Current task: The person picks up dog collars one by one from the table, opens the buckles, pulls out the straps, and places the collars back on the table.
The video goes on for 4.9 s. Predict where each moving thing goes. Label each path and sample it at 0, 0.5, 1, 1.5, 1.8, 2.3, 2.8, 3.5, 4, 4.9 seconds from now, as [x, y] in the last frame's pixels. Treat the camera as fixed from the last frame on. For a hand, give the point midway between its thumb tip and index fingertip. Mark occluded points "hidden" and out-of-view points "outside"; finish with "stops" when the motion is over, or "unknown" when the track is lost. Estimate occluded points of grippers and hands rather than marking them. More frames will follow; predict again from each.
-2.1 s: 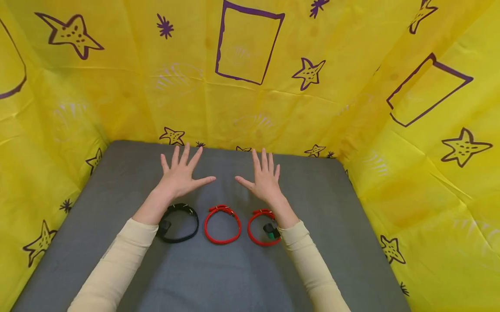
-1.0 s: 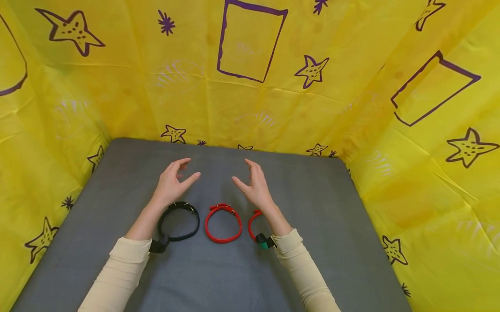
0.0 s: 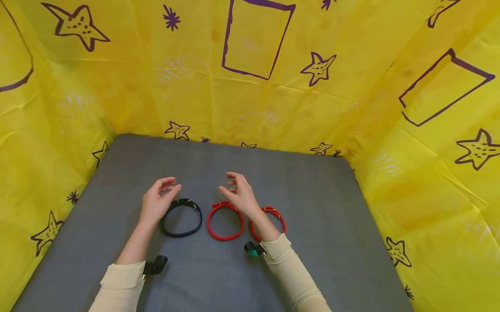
black dog collar: [181, 218] [181, 218] [181, 218] [180, 218] [181, 218] [181, 218] [183, 213] [202, 199] [218, 193] [229, 193]
left hand: [173, 183] [164, 196] [156, 208] [156, 215] [158, 215] [158, 216] [160, 212] [181, 196] [198, 188] [210, 189]
right hand: [218, 181] [207, 191] [194, 199] [189, 204] [189, 206] [190, 207] [191, 202] [209, 188] [226, 184] [239, 187]

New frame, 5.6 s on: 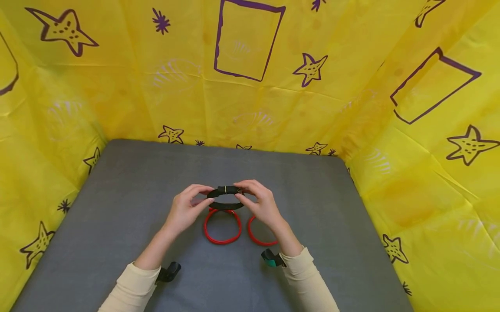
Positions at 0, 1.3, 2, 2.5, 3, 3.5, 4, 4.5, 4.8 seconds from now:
left hand: [209, 197] [222, 204] [221, 205] [220, 204] [219, 204] [220, 204] [216, 204] [218, 202] [216, 200]
right hand: [232, 193] [231, 203] [232, 204] [231, 203] [228, 204] [226, 204] [227, 201] stops

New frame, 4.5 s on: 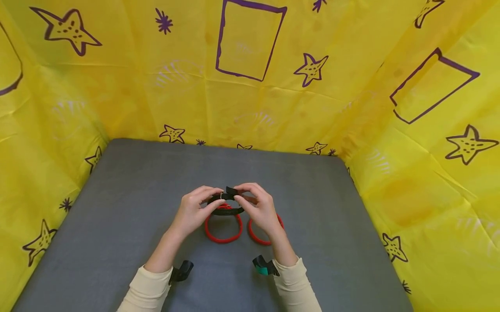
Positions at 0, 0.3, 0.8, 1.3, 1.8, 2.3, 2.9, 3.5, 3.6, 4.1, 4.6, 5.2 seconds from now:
right hand: [232, 196] [231, 197] [233, 196] [233, 196] [229, 198] [228, 201] [226, 203] [227, 203] [227, 202] [227, 202] [229, 205] [229, 207]

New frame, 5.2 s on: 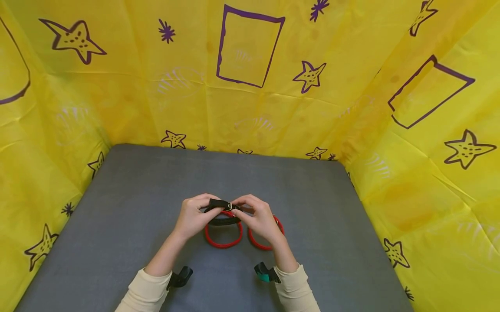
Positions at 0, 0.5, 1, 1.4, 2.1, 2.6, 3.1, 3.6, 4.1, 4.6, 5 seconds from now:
left hand: [219, 209] [218, 208] [214, 205] [215, 207] [215, 205] [218, 208] [217, 209] [215, 208] [210, 203] [197, 192] [188, 182]
right hand: [229, 211] [230, 212] [232, 212] [228, 211] [230, 210] [230, 209] [231, 210] [233, 208] [236, 206] [244, 197] [251, 188]

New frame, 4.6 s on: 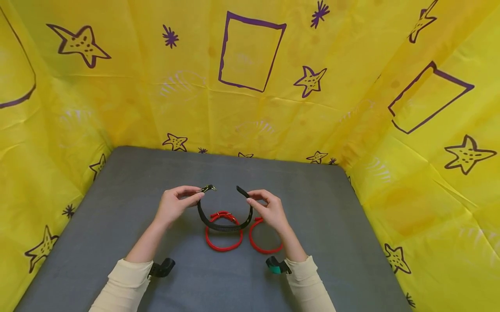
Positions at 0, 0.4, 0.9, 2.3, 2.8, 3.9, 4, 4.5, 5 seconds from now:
black dog collar: [225, 215] [223, 213] [226, 201] [229, 180] stops
left hand: [198, 194] [189, 185] [180, 176] [177, 174] [180, 176] [180, 178] [180, 178] [181, 177] [191, 181]
right hand: [245, 199] [252, 191] [265, 182] [270, 180] [270, 181] [269, 182] [269, 182] [269, 182] [262, 183]

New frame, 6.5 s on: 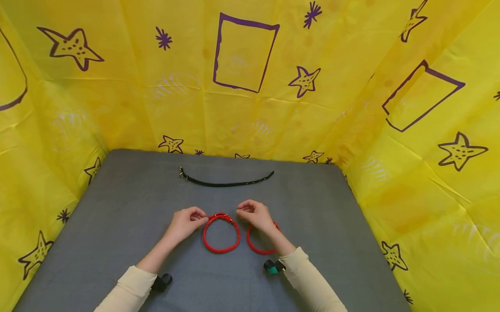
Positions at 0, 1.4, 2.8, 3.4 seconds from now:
red dog collar: [221, 233] [221, 233] [222, 223] [226, 215]
right hand: [234, 212] [229, 224] [231, 214] [236, 208]

